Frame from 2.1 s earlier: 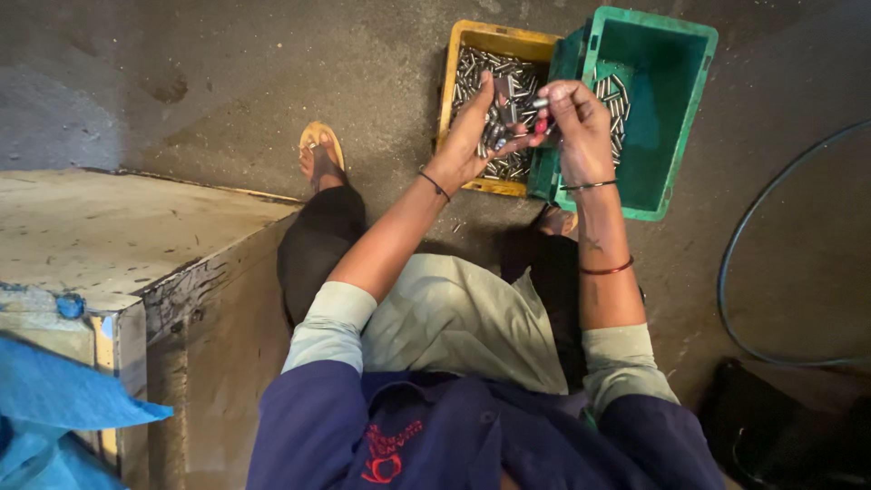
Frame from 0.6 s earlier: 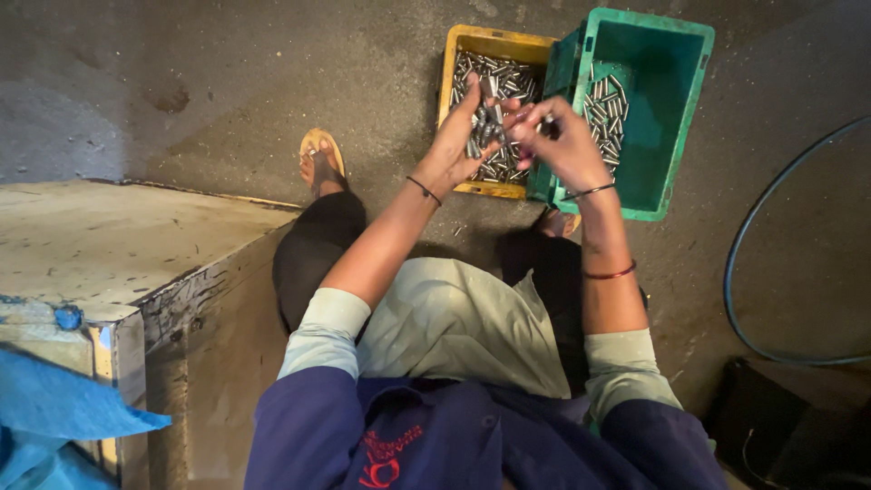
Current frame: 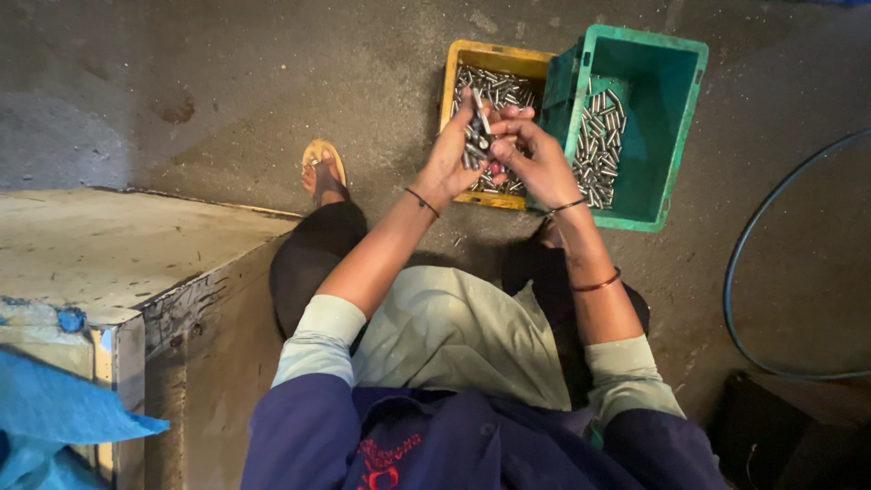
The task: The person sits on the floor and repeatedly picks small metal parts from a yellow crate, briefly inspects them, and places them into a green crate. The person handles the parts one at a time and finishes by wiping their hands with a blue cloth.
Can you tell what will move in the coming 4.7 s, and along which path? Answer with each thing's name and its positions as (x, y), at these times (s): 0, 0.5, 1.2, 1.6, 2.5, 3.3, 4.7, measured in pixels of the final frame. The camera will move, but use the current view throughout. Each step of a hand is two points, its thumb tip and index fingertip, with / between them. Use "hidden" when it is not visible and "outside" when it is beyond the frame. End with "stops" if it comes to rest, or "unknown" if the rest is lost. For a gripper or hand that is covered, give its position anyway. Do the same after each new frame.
slotted flat metal gauge: (479, 109) (496, 120) (490, 112) (485, 106) (484, 107) (497, 119) (473, 114)
left hand: (462, 89)/(487, 117) (481, 97)/(507, 115) (472, 91)/(515, 111) (466, 91)/(516, 110) (462, 91)/(495, 111) (477, 91)/(506, 112) (445, 91)/(475, 100)
right hand: (495, 146)/(492, 132) (525, 121)/(521, 119) (541, 119)/(540, 125) (496, 142)/(499, 136) (535, 112)/(527, 125) (523, 130)/(515, 122) (468, 164)/(468, 139)

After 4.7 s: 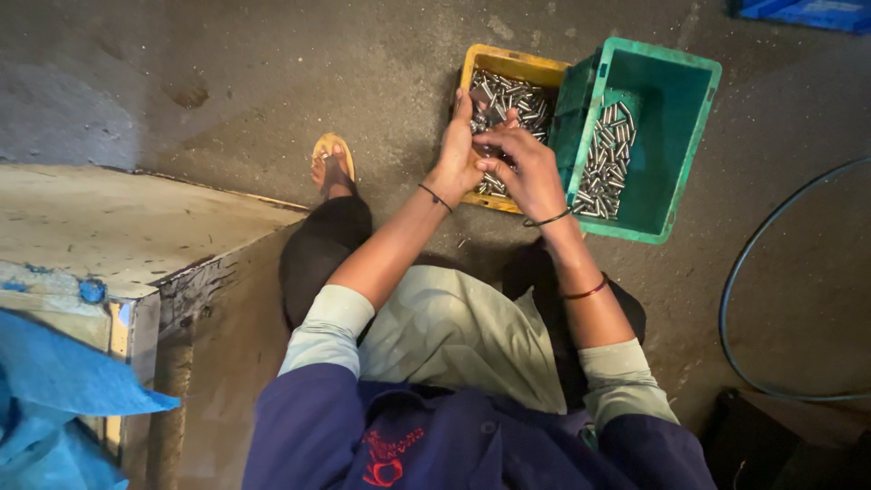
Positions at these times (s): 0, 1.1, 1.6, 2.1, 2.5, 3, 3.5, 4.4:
slotted flat metal gauge: (486, 116) (508, 118) (514, 123) (488, 105) (496, 99) (503, 89) (502, 87) (500, 108)
handful of small steel pins: (483, 148) (496, 141) (498, 140) (481, 129) (483, 127) (494, 119) (497, 115) (532, 112)
left hand: (459, 92)/(488, 103) (491, 89)/(515, 108) (495, 87)/(515, 108) (464, 82)/(492, 98) (469, 90)/(494, 93) (473, 85)/(497, 90) (480, 91)/(513, 92) (479, 89)/(501, 115)
right hand: (480, 165)/(481, 140) (540, 128)/(544, 116) (537, 129)/(532, 119) (542, 120)/(539, 112) (487, 145)/(494, 119) (513, 127)/(520, 111) (503, 131)/(518, 120) (544, 114)/(541, 97)

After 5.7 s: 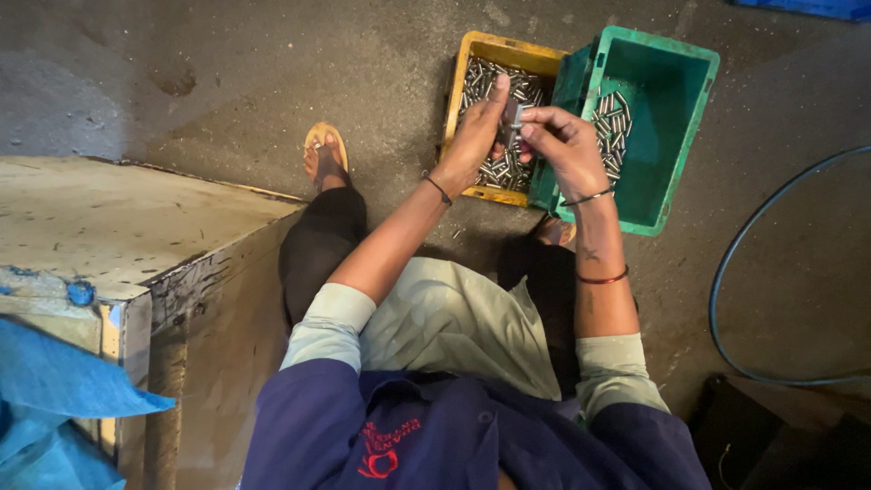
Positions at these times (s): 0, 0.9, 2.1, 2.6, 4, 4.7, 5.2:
slotted flat metal gauge: (510, 118) (513, 83) (519, 83) (512, 90) (501, 119) (490, 120) (504, 127)
left hand: (500, 82)/(510, 123) (484, 90)/(506, 86) (494, 92)/(516, 89) (488, 89)/(512, 98) (478, 72)/(495, 112) (473, 69)/(483, 115) (496, 78)/(497, 120)
right hand: (527, 128)/(520, 119) (494, 134)/(506, 90) (512, 133)/(507, 102) (486, 158)/(493, 126) (522, 127)/(517, 117) (531, 126)/(535, 105) (513, 129)/(520, 113)

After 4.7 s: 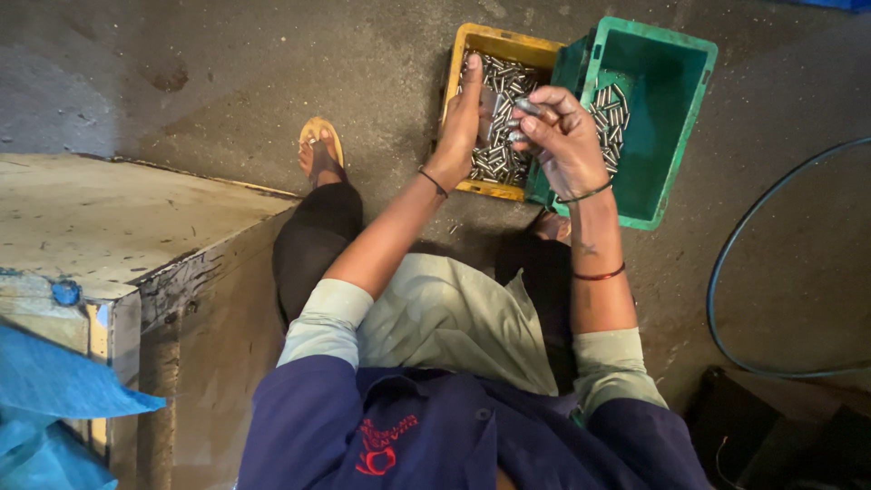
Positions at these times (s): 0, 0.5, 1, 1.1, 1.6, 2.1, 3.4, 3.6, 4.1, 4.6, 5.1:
left hand: (469, 63)/(480, 109) (493, 71)/(494, 115) (473, 57)/(479, 109) (466, 60)/(475, 105) (479, 70)/(484, 117) (487, 71)/(496, 117) (479, 88)/(497, 102) (475, 92)/(492, 100) (479, 98)/(493, 103) stops
right hand: (528, 120)/(533, 99) (510, 124)/(517, 107) (526, 122)/(533, 106) (532, 114)/(541, 100) (520, 109)/(533, 100) (512, 117)/(524, 105) (543, 197)/(557, 151) (533, 202)/(552, 146) (539, 177)/(559, 146) (539, 183)/(554, 151) (539, 188)/(556, 146)

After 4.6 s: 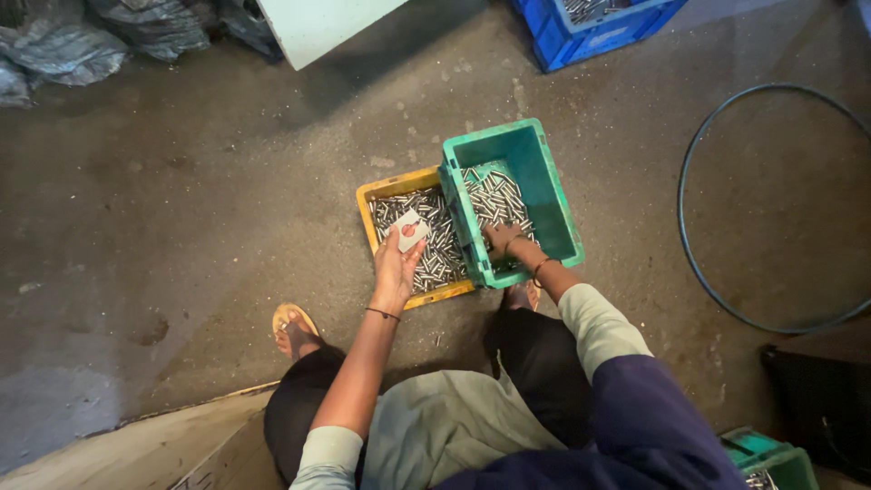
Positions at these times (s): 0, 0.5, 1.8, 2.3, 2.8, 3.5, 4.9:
slotted flat metal gauge: (410, 229) (410, 230) (417, 224) (413, 197) (394, 200) (415, 210) (423, 230)
handful of small steel pins: hidden hidden (505, 212) (420, 227) (385, 234) (416, 243) (416, 258)
left hand: (392, 228)/(403, 225) (392, 228)/(403, 225) (399, 225)/(415, 221) (396, 209)/(410, 201) (379, 211)/(392, 214) (399, 214)/(416, 220) (401, 219)/(423, 233)
right hand: (480, 261)/(480, 231) (483, 264)/(479, 227) (497, 207)/(501, 202) (400, 226)/(409, 225) (381, 247)/(383, 249) (437, 189)/(438, 181) (441, 222)/(436, 221)

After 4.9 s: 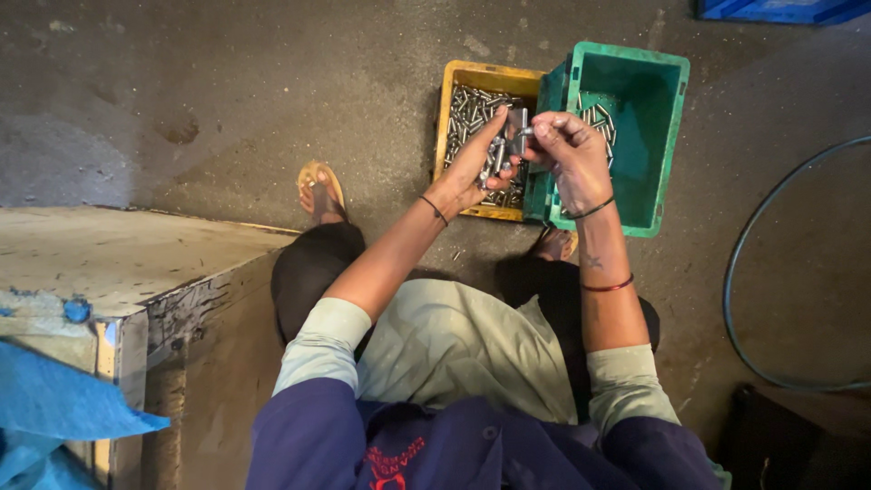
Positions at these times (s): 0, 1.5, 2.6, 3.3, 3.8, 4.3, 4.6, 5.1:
slotted flat metal gauge: (516, 131) (518, 134) (507, 121) (513, 136) (510, 141) (511, 143) (515, 138) (496, 114)
handful of small steel pins: (494, 159) (493, 165) (488, 160) (487, 165) (483, 174) (483, 174) (485, 170) (480, 160)
left hand: (499, 107)/(513, 135) (498, 112)/(509, 142) (485, 113)/(499, 132) (500, 111)/(517, 141) (498, 115)/(512, 141) (501, 118)/(517, 147) (498, 115)/(509, 140) (478, 113)/(493, 124)
right hand: (544, 128)/(538, 125) (541, 144)/(541, 126) (524, 138)/(525, 125) (541, 143)/(532, 131) (546, 140)/(545, 123) (532, 149)/(540, 134) (536, 140)/(544, 126) (486, 163)/(493, 140)

